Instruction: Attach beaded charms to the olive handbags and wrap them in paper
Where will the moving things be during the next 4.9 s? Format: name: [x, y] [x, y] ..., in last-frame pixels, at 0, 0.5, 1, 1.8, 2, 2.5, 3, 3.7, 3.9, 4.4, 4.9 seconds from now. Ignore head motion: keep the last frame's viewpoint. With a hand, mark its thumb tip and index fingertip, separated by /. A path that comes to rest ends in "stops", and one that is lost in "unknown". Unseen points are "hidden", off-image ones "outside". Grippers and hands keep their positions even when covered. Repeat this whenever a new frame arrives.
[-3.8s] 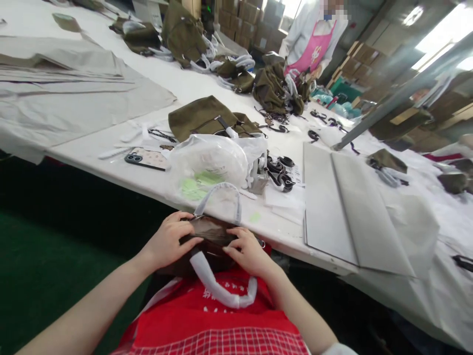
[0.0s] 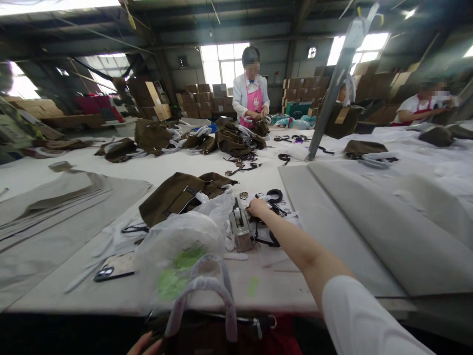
beaded charm with metal ring: [251, 207] [253, 246] outside outside outside outside outside outside outside outside outside
right hand: [248, 209]/[249, 210] [253, 215]/[256, 218] outside outside outside outside outside outside [246, 348]/outside [239, 353]/outside [241, 340]/[242, 346]

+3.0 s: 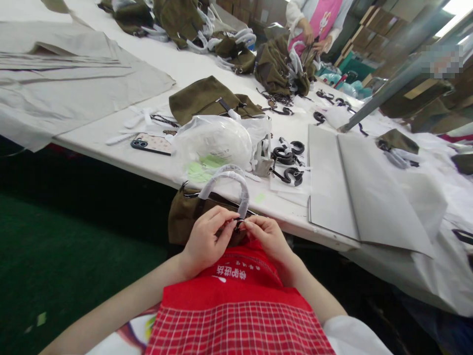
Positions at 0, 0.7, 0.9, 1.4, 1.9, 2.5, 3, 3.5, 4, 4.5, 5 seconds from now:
olive handbag with white-wrapped handles: [203, 209] [210, 211] [212, 214] [220, 219] [218, 217] [214, 220] [214, 222] [215, 223] [220, 218] [219, 217] [216, 215]
beaded charm with metal ring: [238, 231] [248, 225] [251, 224] [246, 225] [240, 228] [239, 227] [238, 229] [241, 231] [247, 227] [250, 221] [257, 223]
left hand: [234, 225]/[241, 221] [240, 205]/[236, 201] [250, 213]/[243, 210] [255, 200]/[246, 199] [253, 200]/[244, 204] [242, 196]/[236, 198] [236, 195]/[230, 194] [241, 205]/[236, 200] [257, 209]/[253, 207] [257, 211]/[255, 210] [259, 218]/[258, 217]
right hand: [245, 223]/[240, 229] [255, 219]/[254, 229] [258, 218]/[259, 228] [249, 220]/[252, 225] [248, 217]/[251, 219] [249, 213]/[244, 219] [277, 213]/[275, 211] [291, 206]/[288, 205] [288, 208]/[286, 204] [286, 208]/[283, 210] [280, 209]/[280, 214]

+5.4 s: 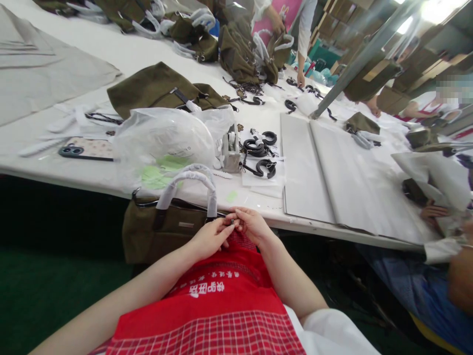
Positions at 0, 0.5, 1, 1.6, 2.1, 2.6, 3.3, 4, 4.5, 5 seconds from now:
beaded charm with metal ring: [234, 226] [222, 230] [209, 239] [211, 232] [213, 235] [210, 232] [207, 241] [207, 241] [205, 239] hidden
left hand: [235, 227]/[235, 227] [227, 227]/[227, 238] [209, 251]/[204, 265] [209, 234]/[206, 236] [209, 229]/[205, 231] [215, 231]/[211, 229] [209, 235]/[209, 230] stops
right hand: [234, 211]/[232, 211] [228, 216]/[224, 216] [217, 251]/[207, 246] [214, 233]/[213, 238] [222, 228]/[219, 229] [218, 231]/[215, 234] [220, 230]/[217, 234] [217, 231]/[214, 234] [212, 230]/[209, 236] unknown

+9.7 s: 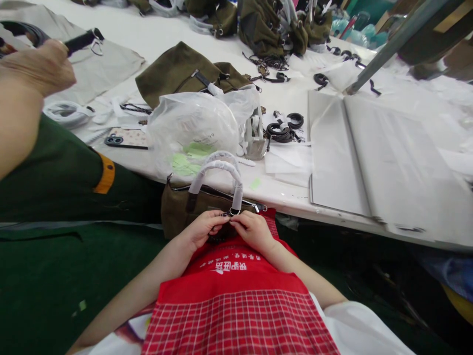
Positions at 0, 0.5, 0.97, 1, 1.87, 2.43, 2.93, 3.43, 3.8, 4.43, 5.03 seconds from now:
beaded charm with metal ring: [229, 222] [228, 219] [229, 220] [229, 220] [227, 220] hidden hidden [232, 218] [233, 217] [236, 213] [235, 218]
left hand: [232, 219]/[228, 222] [226, 209]/[231, 215] [231, 212]/[226, 216] [230, 211]/[226, 215] [227, 214]/[232, 216] [168, 93]/[180, 100] [201, 6]/[223, 52] [234, 213]/[228, 209] [235, 215]/[229, 210] [236, 213]/[238, 211] [237, 204]/[235, 209]

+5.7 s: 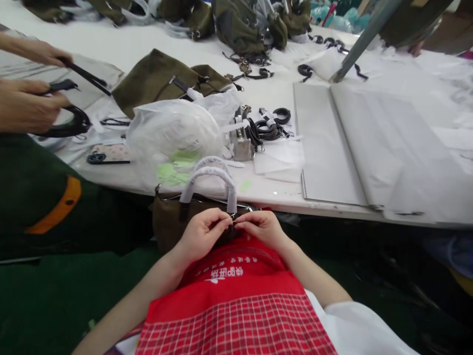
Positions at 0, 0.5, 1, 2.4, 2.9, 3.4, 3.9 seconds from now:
beaded charm with metal ring: [232, 228] [232, 227] [232, 229] [232, 224] [229, 228] [226, 235] [231, 236]
left hand: [230, 221]/[230, 227] [233, 223]/[233, 229] [233, 223]/[233, 230] [220, 213]/[223, 214] [223, 224]/[226, 221] [225, 232]/[227, 227] [225, 238]/[228, 229]
right hand: [238, 224]/[235, 224] [236, 226]/[232, 226] [236, 227]/[230, 226] [242, 215]/[238, 214] [232, 231]/[235, 226] [225, 237]/[226, 230] [234, 236]/[232, 232]

